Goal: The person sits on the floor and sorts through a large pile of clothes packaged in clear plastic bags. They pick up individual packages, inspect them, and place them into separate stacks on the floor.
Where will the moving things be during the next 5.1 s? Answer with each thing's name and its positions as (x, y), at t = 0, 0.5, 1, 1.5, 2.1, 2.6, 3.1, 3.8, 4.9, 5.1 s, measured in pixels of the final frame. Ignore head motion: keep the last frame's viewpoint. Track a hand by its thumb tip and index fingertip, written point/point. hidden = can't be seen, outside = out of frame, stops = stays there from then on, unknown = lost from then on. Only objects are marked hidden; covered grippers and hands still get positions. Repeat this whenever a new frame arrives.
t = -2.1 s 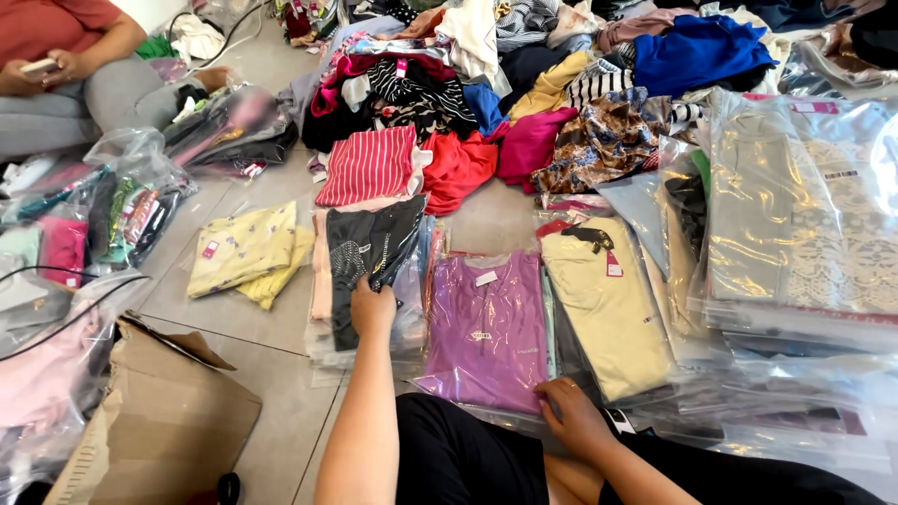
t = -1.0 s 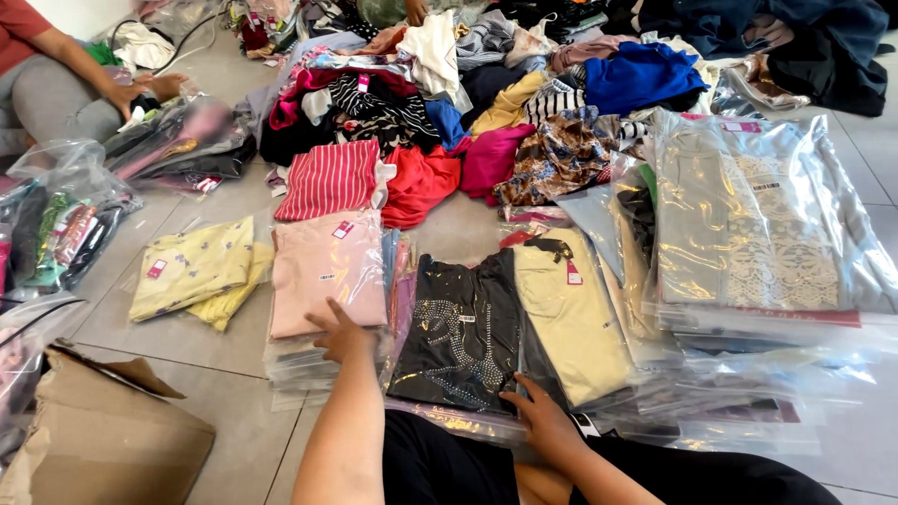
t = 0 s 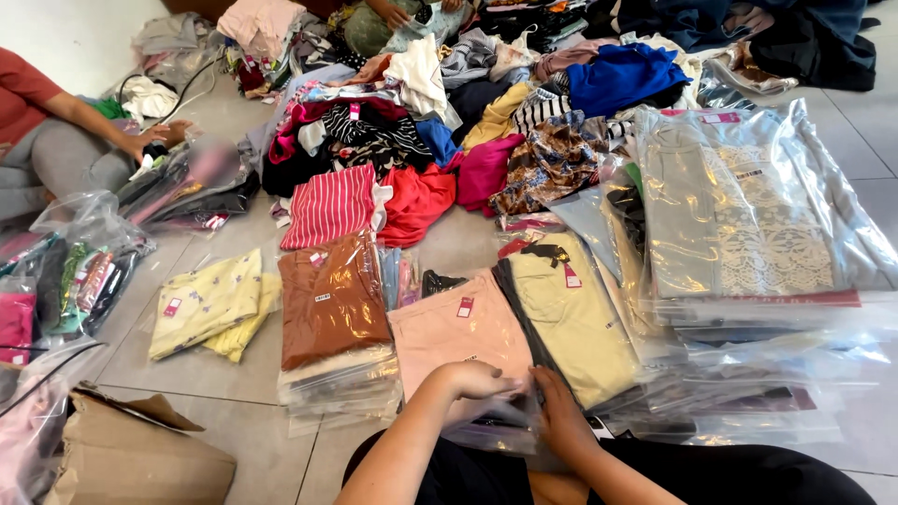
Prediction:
bagged rust brown garment: (333, 299) (333, 299) (337, 290) (406, 326) (443, 351) (443, 351) (443, 351) hidden hidden hidden
bagged beige garment: hidden hidden hidden (329, 308) (329, 308) (329, 309) (417, 331) (449, 340) (449, 340) hidden
bagged dark gray top with striped collar: hidden hidden hidden hidden hidden hidden (327, 316) (327, 316) (398, 337) (437, 331)
left hand: (509, 379)/(491, 385) (380, 337)/(341, 321) (353, 330)/(345, 327) (440, 347)/(438, 356) (376, 336)/(336, 319) (351, 341)/(349, 339) (483, 385)/(464, 384) (373, 358)/(331, 340) (407, 329)/(411, 330) (482, 373)/(476, 378)
right hand: (544, 414)/(533, 374) (540, 424)/(508, 395) (543, 426)/(508, 393) (551, 422)/(517, 379) (539, 407)/(511, 394) (547, 412)/(512, 400) (551, 396)/(530, 359) (504, 444)/(495, 414) (507, 429)/(500, 409) (523, 401)/(528, 364)

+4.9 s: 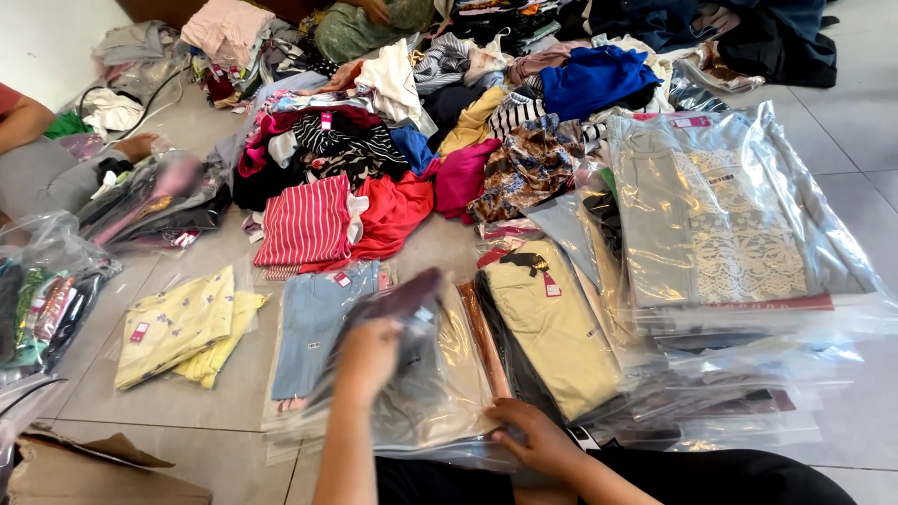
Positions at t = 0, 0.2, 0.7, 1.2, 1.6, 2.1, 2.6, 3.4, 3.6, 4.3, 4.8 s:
bagged dark gray top with striped collar: (384, 344) (425, 337) (433, 337) (438, 337) (438, 335) (441, 335) (442, 336) (436, 332) stops
left hand: (393, 336)/(398, 336) (471, 379)/(465, 383) (500, 395)/(482, 394) (399, 330)/(365, 324) (399, 329)/(363, 342) (398, 331)/(389, 351) (396, 330)/(393, 349) (389, 324)/(390, 347) (390, 322)/(389, 348) (393, 323)/(394, 353) (392, 320)/(389, 342)
right hand: (498, 436)/(489, 415) (513, 406)/(518, 368) (512, 414)/(498, 387) (521, 413)/(497, 374) (539, 408)/(516, 369) (545, 380)/(527, 394) (545, 381)/(534, 394) (516, 365)/(505, 380) (516, 362)/(502, 381) (498, 369)/(491, 379) (490, 370)/(487, 369)

